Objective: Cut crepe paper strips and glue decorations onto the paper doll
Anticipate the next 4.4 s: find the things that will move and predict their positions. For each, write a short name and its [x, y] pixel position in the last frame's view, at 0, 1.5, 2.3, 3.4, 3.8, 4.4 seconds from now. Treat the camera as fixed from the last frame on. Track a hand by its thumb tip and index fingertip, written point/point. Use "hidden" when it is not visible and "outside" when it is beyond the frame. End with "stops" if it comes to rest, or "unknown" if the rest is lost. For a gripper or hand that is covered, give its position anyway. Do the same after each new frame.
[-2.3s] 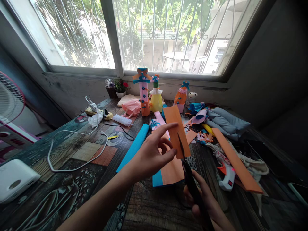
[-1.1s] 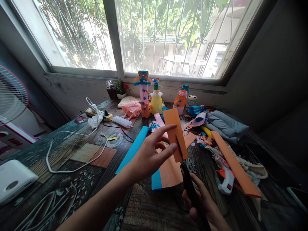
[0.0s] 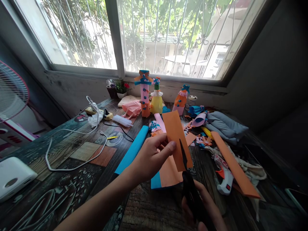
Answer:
black-handled scissors: [188, 180] [194, 183] [191, 180] [189, 181] [188, 181] [191, 181]
orange crepe paper strip: [177, 141] [187, 157] [184, 156] [181, 157] [181, 158] [181, 160]
left hand: [177, 143]/[176, 150] [184, 152]/[181, 164] [181, 148]/[178, 162] [178, 144]/[179, 153] [177, 142]/[176, 153] [176, 143]/[173, 155]

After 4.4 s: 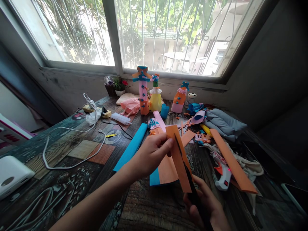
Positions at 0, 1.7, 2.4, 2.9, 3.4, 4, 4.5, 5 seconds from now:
orange crepe paper strip: [179, 157] [180, 161] [179, 161] [181, 165] [182, 166] stops
left hand: [175, 141]/[171, 152] [173, 138]/[171, 150] [174, 137]/[176, 145] [175, 140]/[173, 152] [176, 141]/[174, 153] [176, 140]/[174, 152] [174, 138]/[173, 151] [175, 140]/[172, 153]

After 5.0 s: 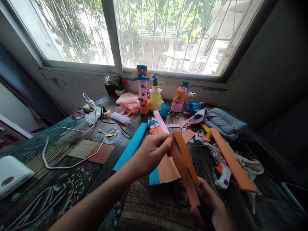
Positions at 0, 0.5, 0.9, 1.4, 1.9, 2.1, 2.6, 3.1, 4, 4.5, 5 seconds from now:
black-handled scissors: [193, 182] [193, 182] [193, 182] [194, 185] [203, 157] [206, 157] [194, 163] [203, 170] [192, 161] [200, 159] [193, 161]
orange crepe paper strip: [182, 167] [181, 167] [182, 167] [182, 165] [174, 157] [176, 158] [174, 159] [174, 168] [168, 165] [169, 159] [157, 150]
left hand: [174, 139]/[171, 153] [173, 139]/[171, 153] [175, 141]/[172, 154] [174, 140]/[170, 154] [168, 135]/[164, 145] [170, 135]/[165, 146] [170, 136]/[168, 146] [179, 164]/[174, 171] [170, 168]/[166, 165] [163, 159]/[163, 161] [159, 150]/[158, 151]
right hand: [190, 200]/[185, 180] [189, 200]/[186, 181] [189, 198]/[186, 181] [184, 196]/[184, 179] [205, 159]/[202, 166] [203, 160]/[203, 159] [199, 166]/[195, 160] [185, 187]/[182, 190] [204, 168]/[203, 164] [203, 165]/[203, 163] [194, 173]/[192, 171]

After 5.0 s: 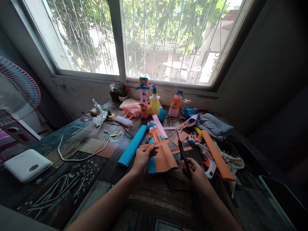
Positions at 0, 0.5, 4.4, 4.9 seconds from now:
black-handled scissors: [182, 153] [189, 151] [182, 154] [182, 154]
orange crepe paper strip: [155, 144] [165, 133] [182, 151] [182, 152]
left hand: [156, 144]/[156, 146] [164, 132]/[166, 136] unknown

